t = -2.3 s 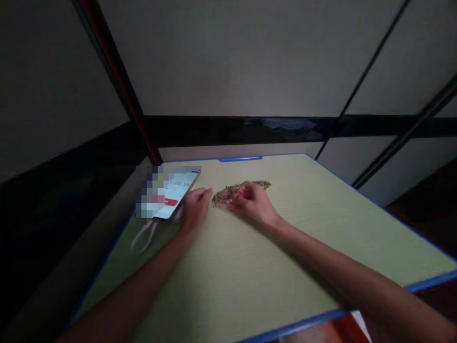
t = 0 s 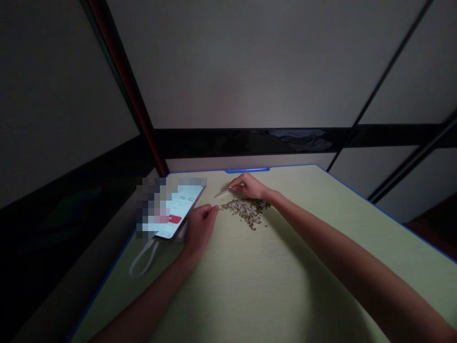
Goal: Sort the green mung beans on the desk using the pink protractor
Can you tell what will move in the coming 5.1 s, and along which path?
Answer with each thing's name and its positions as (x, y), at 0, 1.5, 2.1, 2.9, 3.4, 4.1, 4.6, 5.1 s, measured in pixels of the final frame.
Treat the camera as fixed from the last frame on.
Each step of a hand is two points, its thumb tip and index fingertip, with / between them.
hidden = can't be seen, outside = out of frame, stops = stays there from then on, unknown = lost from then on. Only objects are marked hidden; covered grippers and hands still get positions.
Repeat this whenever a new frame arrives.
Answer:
pink transparent protractor: (226, 190) (280, 197) (235, 252) (277, 196) (265, 208) (262, 236) (284, 246) (266, 235)
right hand: (234, 188)/(224, 190) (286, 196)/(283, 189) (237, 249)/(233, 244) (284, 193)/(280, 188) (269, 206)/(263, 204) (267, 230)/(258, 227) (285, 236)/(277, 238) (270, 227)/(262, 223)

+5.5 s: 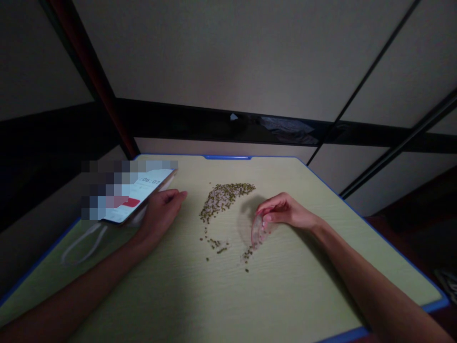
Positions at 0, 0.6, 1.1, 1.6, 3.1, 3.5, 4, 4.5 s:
pink transparent protractor: (259, 229) (244, 217) (259, 210) (253, 255) (261, 208) (266, 211) (261, 211) (259, 210)
right hand: (262, 220)/(256, 216) (248, 212)/(242, 206) (263, 205)/(258, 200) (258, 248)/(249, 245) (268, 205)/(263, 201) (272, 208)/(265, 203) (267, 207)/(261, 202) (265, 207)/(259, 203)

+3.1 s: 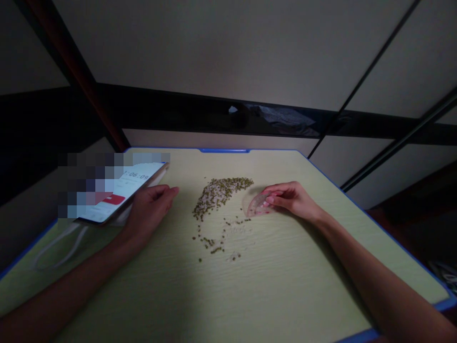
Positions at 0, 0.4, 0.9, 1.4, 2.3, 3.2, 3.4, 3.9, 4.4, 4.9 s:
pink transparent protractor: (258, 205) (264, 208) (258, 208) (256, 207) (253, 210) (252, 214) (252, 214) (251, 212) (246, 207) (242, 210)
right hand: (266, 201)/(261, 196) (270, 205)/(263, 199) (265, 203)/(259, 198) (263, 204)/(256, 199) (263, 205)/(254, 200) (261, 209)/(253, 205) (261, 210)/(251, 205) (259, 207)/(250, 202) (254, 204)/(246, 199) (250, 206)/(241, 202)

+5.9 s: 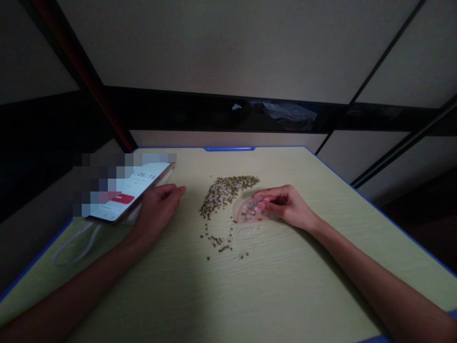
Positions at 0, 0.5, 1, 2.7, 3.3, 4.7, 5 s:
pink transparent protractor: (249, 212) (245, 208) (240, 211) hidden (244, 216) (258, 242) (256, 234)
right hand: (258, 207)/(249, 203) (253, 205)/(245, 200) (246, 207)/(239, 204) unknown

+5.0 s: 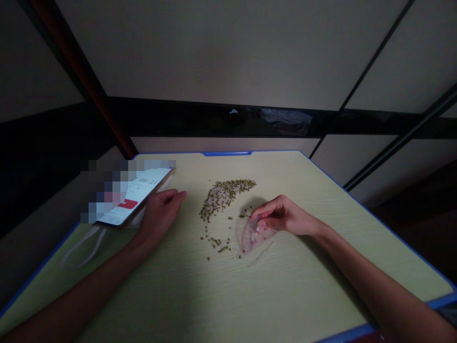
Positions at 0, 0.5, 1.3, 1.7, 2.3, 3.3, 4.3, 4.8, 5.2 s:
pink transparent protractor: (253, 235) (255, 227) (244, 229) (251, 235) (249, 234) (248, 230) (242, 227) (244, 230) (242, 234)
right hand: (258, 227)/(249, 225) (259, 220)/(251, 215) (250, 223)/(241, 219) (256, 227)/(247, 225) (254, 228)/(244, 225) (254, 225)/(244, 220) (250, 223)/(240, 217) (251, 225)/(242, 220) (250, 227)/(240, 222)

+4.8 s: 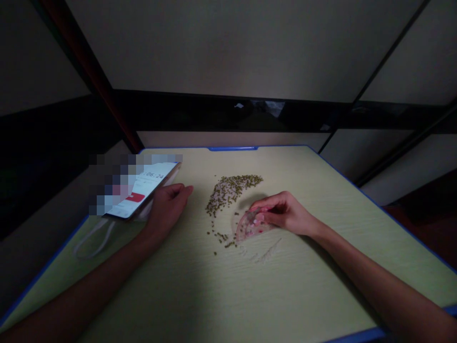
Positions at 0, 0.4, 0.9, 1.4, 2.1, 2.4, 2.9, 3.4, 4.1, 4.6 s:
pink transparent protractor: (250, 226) (248, 229) (247, 231) (256, 252) (251, 254) (248, 235) (249, 231) (250, 225) stops
right hand: (257, 220)/(247, 215) (256, 223)/(246, 218) (255, 224)/(245, 219) (260, 241)/(250, 240) (255, 245)/(245, 240) (253, 228)/(245, 223) (255, 226)/(245, 218) (256, 222)/(248, 215) (255, 219)/(248, 212) (254, 218)/(248, 211)

